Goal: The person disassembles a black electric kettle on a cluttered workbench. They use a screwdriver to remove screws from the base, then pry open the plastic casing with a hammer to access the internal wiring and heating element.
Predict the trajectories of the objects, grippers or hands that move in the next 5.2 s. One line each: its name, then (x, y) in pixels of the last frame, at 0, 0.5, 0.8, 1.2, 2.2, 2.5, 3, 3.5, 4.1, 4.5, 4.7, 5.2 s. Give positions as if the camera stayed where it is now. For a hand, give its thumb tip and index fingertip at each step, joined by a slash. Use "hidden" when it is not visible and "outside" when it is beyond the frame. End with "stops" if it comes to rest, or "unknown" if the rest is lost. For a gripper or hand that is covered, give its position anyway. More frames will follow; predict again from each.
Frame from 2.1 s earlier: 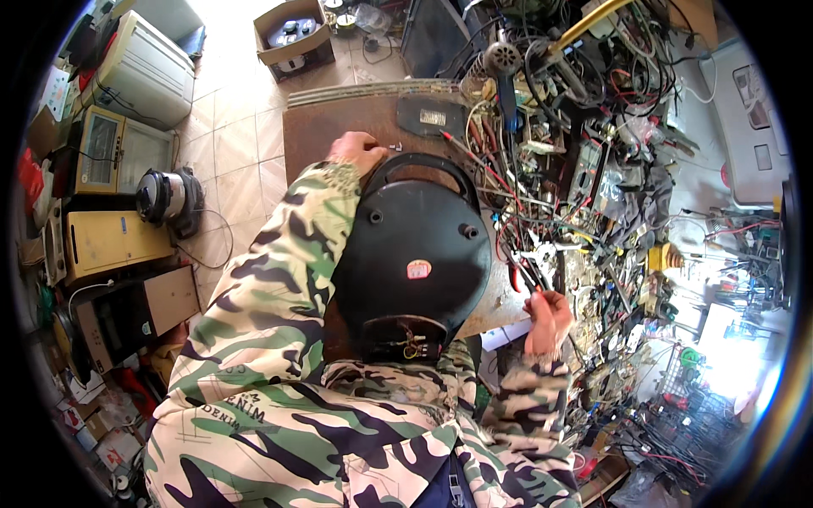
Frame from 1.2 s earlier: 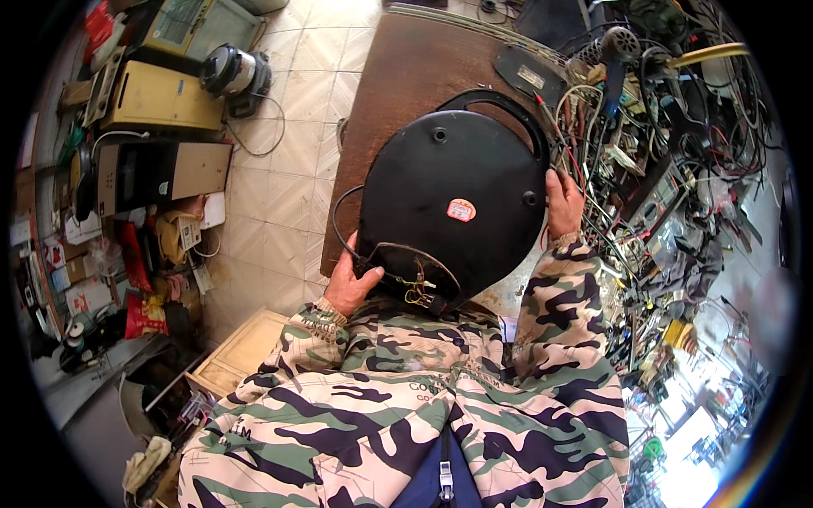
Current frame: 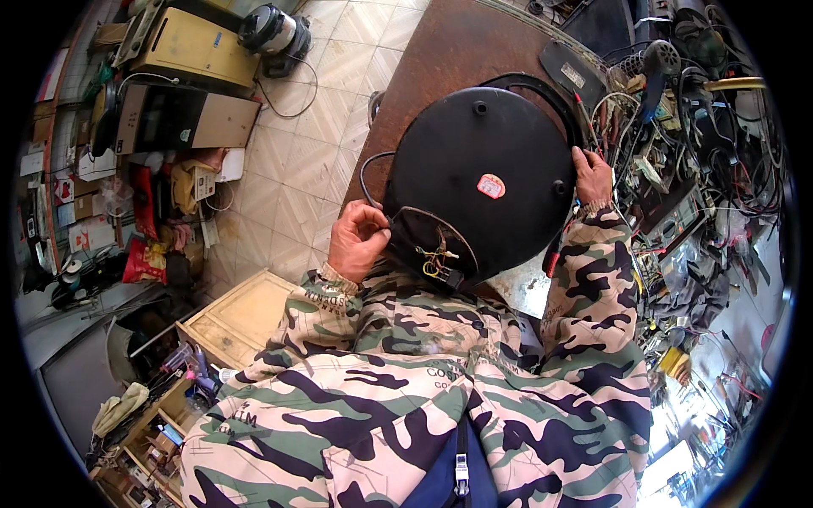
left hand: (385, 233)/(378, 224) (370, 216)/(361, 186) (377, 241)/(364, 211) (390, 241)/(374, 216) (378, 237)/(368, 212) (382, 222)/(372, 197) (372, 204)/(360, 179) (373, 155)/(364, 136) (371, 173)/(363, 143) (369, 208)/(367, 176) (372, 210)/(354, 175) (402, 204)/(395, 187)
right hand: (573, 148)/(576, 150) (575, 149)/(577, 147) (575, 148)/(579, 143) (585, 145)/(586, 142) (599, 165)/(597, 162) (598, 160)/(597, 157) (589, 179)/(588, 178) (584, 215)/(580, 211) (587, 223)/(583, 211) (599, 186)/(596, 176) (595, 180)/(591, 171) (597, 180)/(589, 174)

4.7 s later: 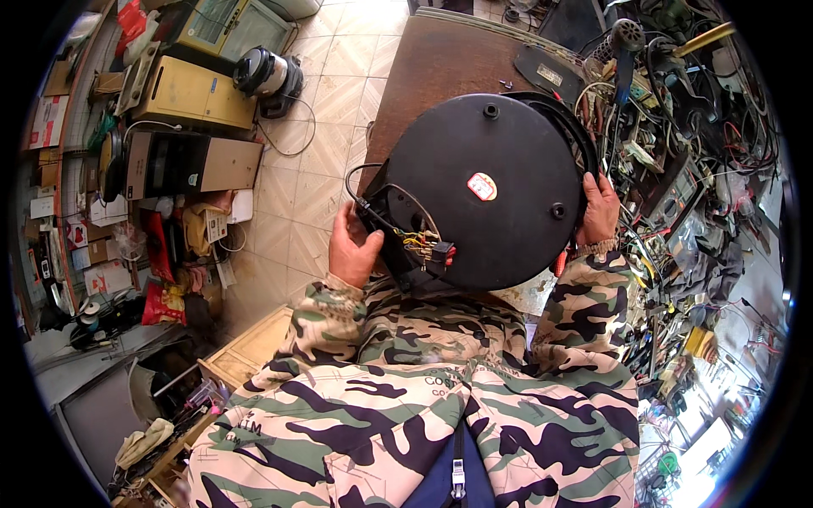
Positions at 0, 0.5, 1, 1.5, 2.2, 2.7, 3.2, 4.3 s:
round black electric cooker with lift-up casing: (484, 189) (481, 191) (484, 188) (483, 188) (482, 179) (481, 177) (483, 190) (477, 207)
left hand: (375, 234)/(355, 203) (401, 224)/(392, 208) (405, 200)/(397, 192) (413, 230)/(396, 174) (396, 181)/(369, 154) (363, 207)/(336, 183) (362, 213)/(335, 187) (361, 172)/(369, 166)
right hand: (587, 172)/(582, 164) (588, 171)/(580, 167) (595, 160)/(577, 159) (586, 160)/(569, 163) (584, 153)/(569, 157) (597, 152)/(580, 152) (608, 191)/(588, 183) (563, 291)/(558, 270)

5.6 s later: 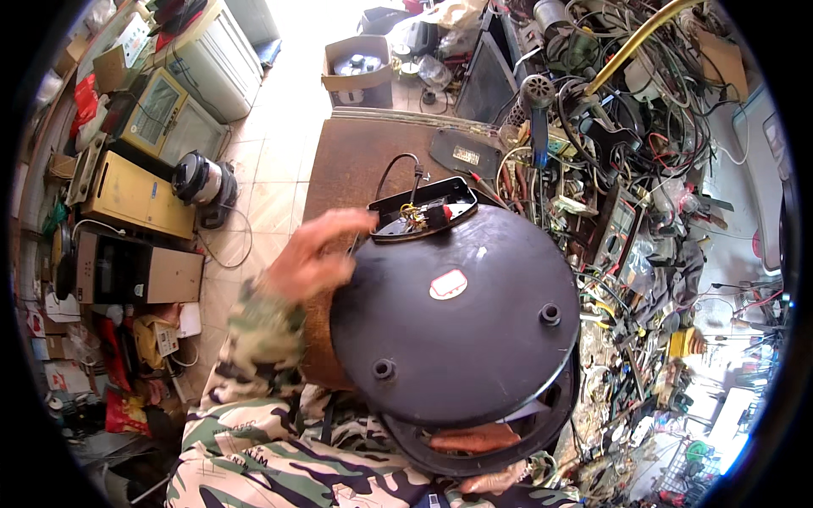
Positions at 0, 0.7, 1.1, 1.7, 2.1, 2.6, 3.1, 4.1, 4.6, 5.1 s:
round black electric cooker with lift-up casing: (455, 311) (437, 379) (433, 335) (441, 315) (438, 311) (439, 381) (451, 365) (448, 353) (437, 364) (418, 368)
left hand: (358, 279)/(371, 226) (385, 409)/(379, 358) (374, 415)/(351, 335) (389, 391)/(357, 336) (409, 372)/(377, 340) (415, 370)/(386, 357) (403, 355)/(375, 347) (375, 353)/(359, 352) (403, 352)/(388, 339) (419, 360)/(399, 323)
right hand: (457, 446)/(447, 429) (514, 377)/(508, 365) (503, 340)/(519, 323) (507, 351)/(524, 332) (504, 351)/(521, 332) (540, 247)/(550, 227) (537, 216)/(534, 211) (509, 174)/(503, 179) (514, 187)/(506, 186) (532, 222)/(532, 213)

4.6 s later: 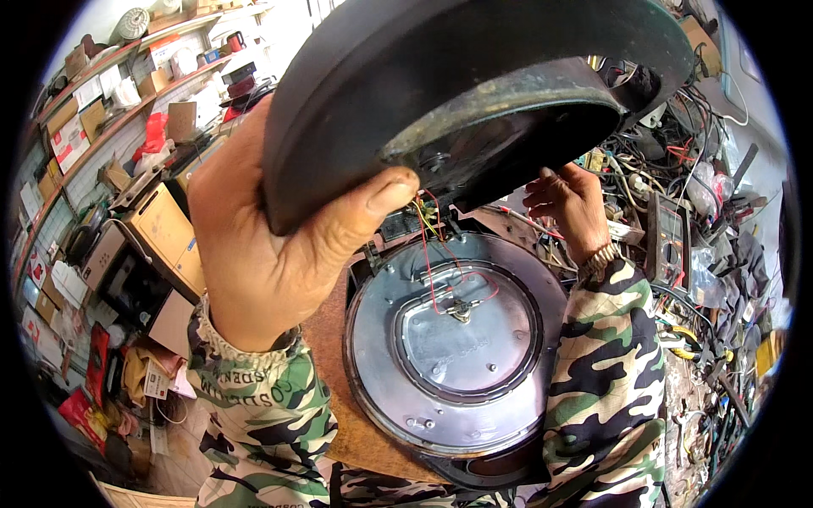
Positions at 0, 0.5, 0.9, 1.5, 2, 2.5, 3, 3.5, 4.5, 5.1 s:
round black electric cooker with lift-up casing: (452, 257) (417, 289) (429, 272) (449, 268) (445, 270) (448, 274) (447, 277) (417, 275) (491, 284) (490, 288)
left hand: (383, 192)/(355, 102) (418, 253)/(384, 147) (383, 231)/(349, 136) (409, 225)/(377, 160) (414, 226)/(378, 150) (409, 234)/(374, 140) (408, 236)/(382, 147) (398, 225)/(362, 143) (385, 224)/(336, 123) (371, 201)/(332, 129)
right hand: (545, 169)/(539, 177) (573, 192)/(572, 192) (559, 198)/(577, 157) (543, 212)/(560, 171) (563, 214)/(561, 203) (558, 216)/(557, 203) (557, 218)/(555, 203) (539, 245)/(534, 236) unknown

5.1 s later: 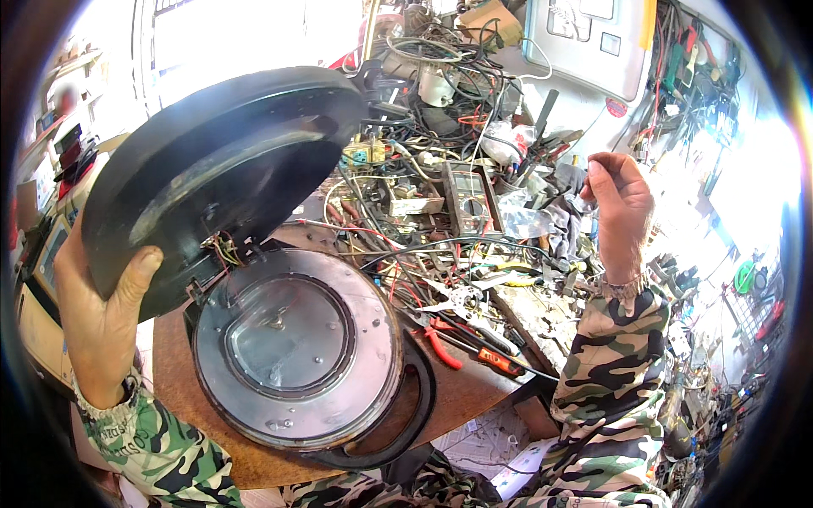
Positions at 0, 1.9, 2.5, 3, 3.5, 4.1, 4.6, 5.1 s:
round black electric cooker with lift-up casing: (273, 286) (286, 289) (296, 271) (297, 299) (287, 292) (266, 324) (249, 319) (243, 326)
rusty tapered metal tool: hidden (581, 138) (579, 138) (576, 101) (539, 126) (337, 267) (367, 270) (328, 256)
left hand: (167, 244)/(136, 196) (202, 246)/(166, 200) (261, 213)/(228, 179) (249, 241)/(211, 198) (218, 279)/(184, 233) (214, 258)/(179, 222) (195, 250)/(165, 220) (189, 240)/(153, 208)
right hand: (616, 160)/(612, 156) (598, 136)/(592, 136) (555, 131)/(554, 125) (600, 78)/(603, 85) unknown

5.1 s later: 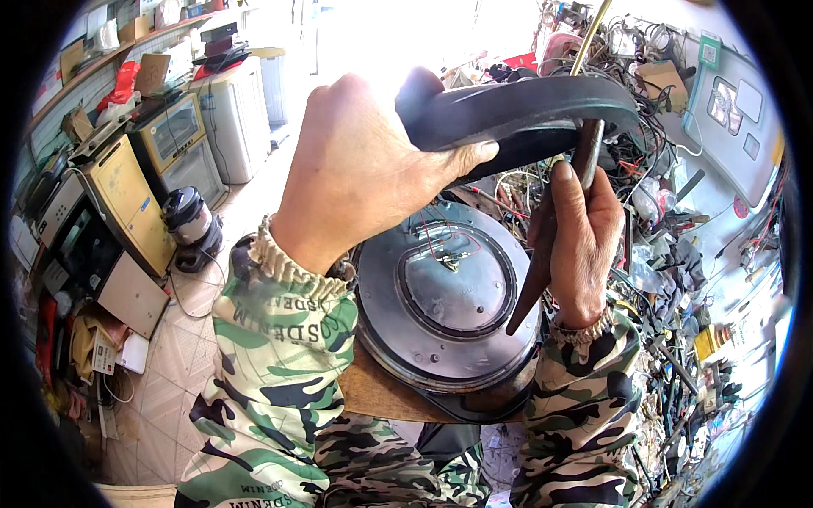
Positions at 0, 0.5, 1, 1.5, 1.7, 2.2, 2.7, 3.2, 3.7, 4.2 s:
round black electric cooker with lift-up casing: (451, 248) (450, 243) (454, 236) (452, 225) (449, 226) (452, 225) (443, 227) (441, 227) (447, 228) (447, 228)
rusty tapered metal tool: (555, 222) (561, 221) (569, 219) (548, 194) (534, 186) (523, 189) (517, 193) (513, 196) (515, 204) (483, 207)
left hand: (467, 151)/(431, 105) (488, 141)/(437, 89) (486, 139)/(435, 90) (481, 118)/(427, 73) (473, 103)/(419, 63) (483, 107)/(436, 65) (472, 132)/(433, 87) (446, 136)/(419, 86) (417, 126)/(389, 61) (402, 217)/(407, 208)
right hand: (559, 164)/(550, 181) (568, 136)/(554, 155) (561, 174)/(557, 195) (537, 166)/(535, 185) (523, 159)/(522, 177) (502, 172)/(516, 194) (501, 182)/(517, 195) (498, 186)/(508, 187) (535, 170)/(524, 176) (518, 188)/(518, 197)

